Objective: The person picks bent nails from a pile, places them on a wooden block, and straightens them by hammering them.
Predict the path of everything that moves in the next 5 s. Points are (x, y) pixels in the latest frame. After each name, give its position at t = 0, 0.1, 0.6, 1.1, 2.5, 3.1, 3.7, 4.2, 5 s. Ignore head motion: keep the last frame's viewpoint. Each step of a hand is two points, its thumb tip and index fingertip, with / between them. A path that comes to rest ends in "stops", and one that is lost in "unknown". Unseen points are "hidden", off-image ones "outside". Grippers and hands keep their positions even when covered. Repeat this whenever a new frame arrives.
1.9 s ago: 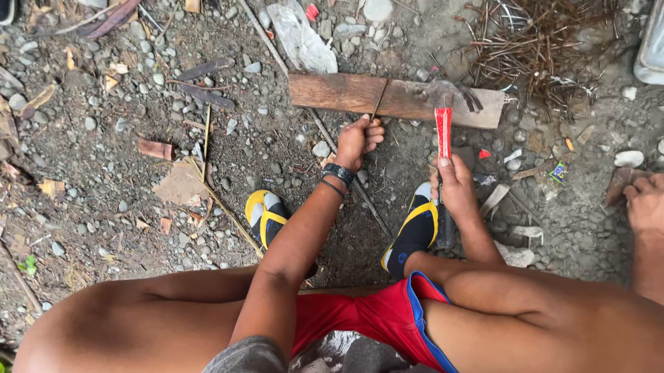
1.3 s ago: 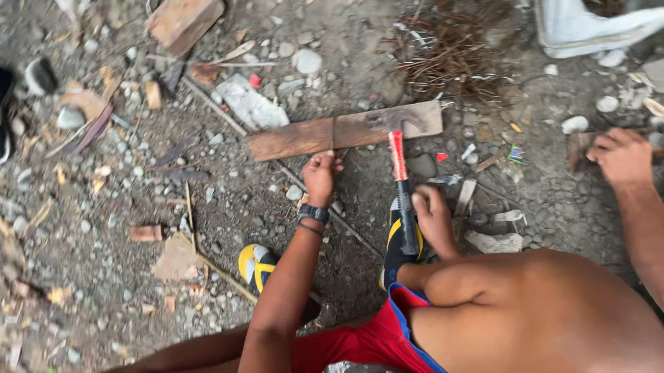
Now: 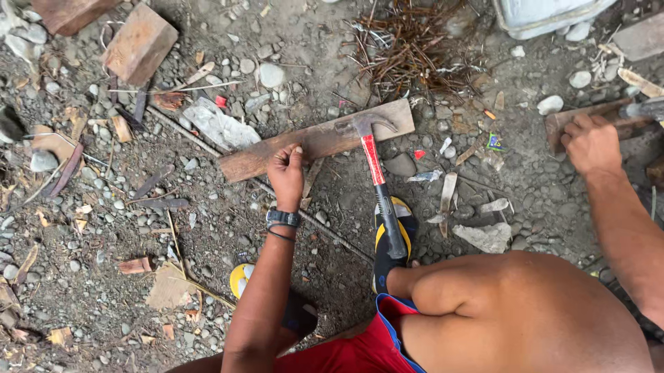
claw hammer with red and black handle: (378, 176) (378, 176) (378, 176) (378, 176) (378, 176) (382, 167) (351, 169) (356, 167) (359, 160)
rusty nail: hidden hidden hidden hidden (343, 148) (310, 142) (307, 140) stops
left hand: (296, 149)/(300, 147) (299, 152)/(301, 150) (313, 160)/(313, 158) (317, 160)/(319, 160) (332, 163)/(332, 161) (304, 148)/(302, 148) stops
right hand: (569, 131)/(570, 139) (570, 132)/(572, 139) (427, 91)/(437, 88) (414, 86)/(425, 85) (355, 147)/(356, 146) (379, 189)/(378, 175) (361, 186)/(363, 165) (362, 182)/(361, 162) (361, 175)/(362, 159)

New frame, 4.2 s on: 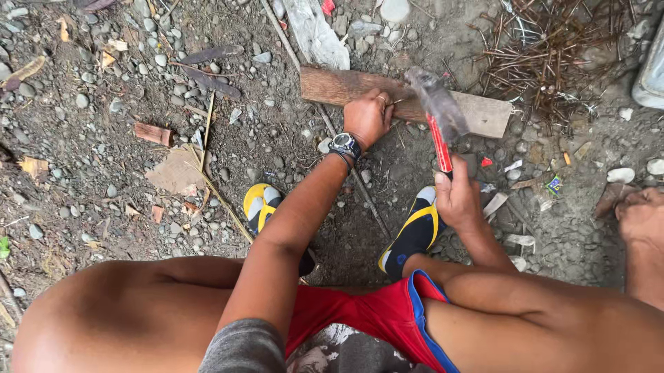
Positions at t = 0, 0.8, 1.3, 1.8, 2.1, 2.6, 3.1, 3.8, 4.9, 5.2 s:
claw hammer with red and black handle: (442, 155) (447, 150) (438, 145) (449, 138) (437, 143) (448, 134) (454, 141) (457, 150) (433, 148) (439, 148)
right hand: (439, 173)/(447, 154) (441, 166)/(448, 150) (438, 160)/(448, 147) (445, 159)/(451, 146) (437, 160)/(446, 146) (444, 156)/(450, 146) (446, 163)/(453, 152) (452, 169)/(452, 164) (429, 168)/(436, 158) (437, 164)/(442, 157)

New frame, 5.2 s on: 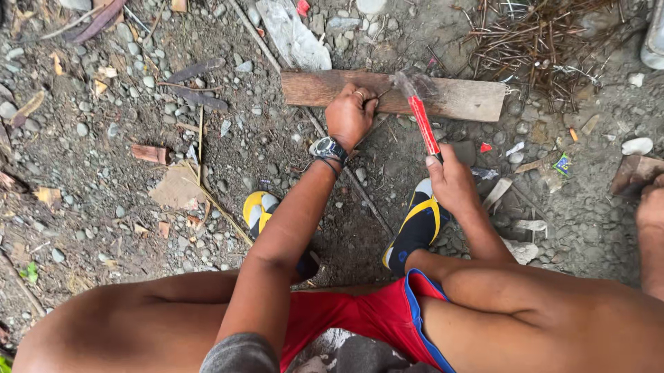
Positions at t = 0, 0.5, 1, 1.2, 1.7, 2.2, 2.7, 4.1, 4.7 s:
claw hammer with red and black handle: (430, 140) (432, 141) (423, 138) (436, 137) (444, 133) (440, 136) (436, 139) (439, 145) (434, 146)
right hand: (429, 157)/(434, 148) (428, 159)/(435, 144) (428, 153)/(438, 144) (435, 155)/(441, 147) (445, 157)/(450, 142) (442, 162)/(450, 148) (435, 157)/(439, 149) (438, 168)/(442, 151) (432, 169)/(438, 158)

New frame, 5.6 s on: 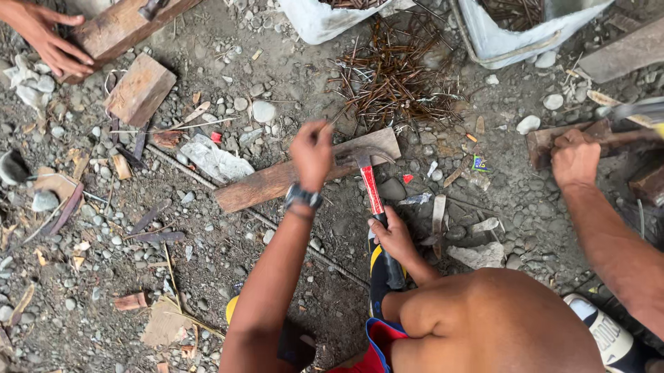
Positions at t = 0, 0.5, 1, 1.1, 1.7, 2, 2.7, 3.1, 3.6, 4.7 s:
left hand: (328, 128)/(326, 126) (330, 125)/(324, 116) (303, 193)/(302, 190) (304, 192)/(303, 190) (307, 190)/(306, 188) (307, 191)/(306, 188) (311, 170)/(310, 164) (295, 177)/(296, 174) (299, 180)/(299, 178) (288, 183)/(285, 181)
right hand: (371, 222)/(373, 217) (402, 198)/(401, 193) (420, 78)/(425, 68) (416, 74)/(419, 69) (418, 91)/(420, 92) (457, 49)/(455, 55) (370, 120)/(370, 122) outside/(549, 6) (389, 116)/(392, 105) (298, 185)/(302, 182)

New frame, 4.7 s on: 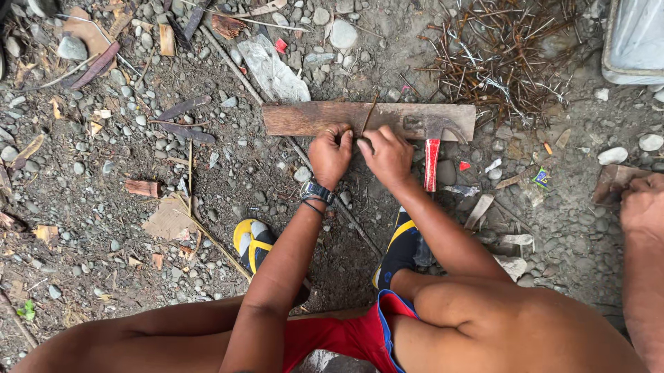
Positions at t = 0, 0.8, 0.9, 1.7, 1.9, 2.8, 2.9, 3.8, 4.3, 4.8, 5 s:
claw hammer with red and black handle: (430, 182) (436, 174) (438, 175) (407, 157) (410, 149) (411, 156) (410, 153) (413, 146) (414, 138) (412, 147) (412, 151)
rusty nail: (369, 114) (369, 111) (370, 113) (363, 114) (363, 107) (361, 114) (359, 113) (362, 110) (360, 104) (362, 111) (361, 114)
left hand: (348, 131)/(345, 127) (348, 123)/(346, 120) (348, 124)/(345, 119) (349, 120)/(348, 121) (350, 119)/(349, 119) (346, 123)/(341, 122) (346, 124)/(342, 123) (346, 117)/(341, 119) (343, 113)/(340, 117) (345, 119)/(341, 116) (345, 121)/(343, 118)
right hand: (361, 138)/(366, 136) (429, 197)/(424, 192) (429, 193)/(428, 188) (411, 171)/(417, 157) (414, 173)/(419, 159) (414, 172)/(420, 163) (413, 172)/(420, 164) (416, 169)/(421, 162) (416, 160)/(421, 151) (414, 160)/(421, 155) (412, 167)/(416, 168)

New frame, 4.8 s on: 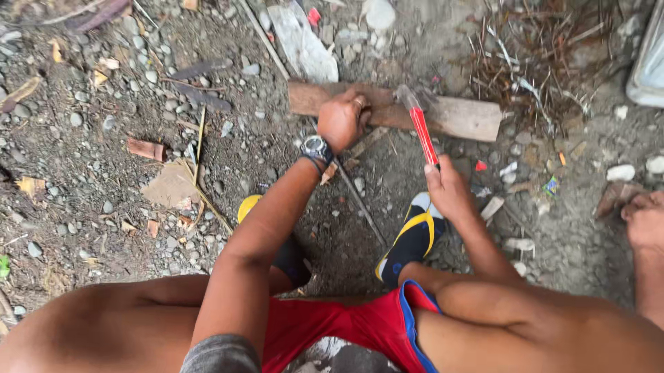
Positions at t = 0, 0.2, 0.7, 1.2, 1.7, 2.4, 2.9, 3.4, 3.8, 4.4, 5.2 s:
claw hammer with red and black handle: (427, 150) (428, 154) (424, 152) (438, 150) (421, 163) (429, 162) (425, 155) (439, 146) (429, 151) (429, 154) (449, 176)
right hand: (428, 163)/(435, 159) (426, 169)/(429, 172) (424, 172)/(431, 168) (436, 172)/(440, 164) (421, 176)/(428, 172) (429, 180)/(431, 177) (427, 180)/(433, 171) (432, 171)/(438, 164) (426, 173)/(432, 169) (426, 172)/(431, 167) (445, 189)/(441, 193)

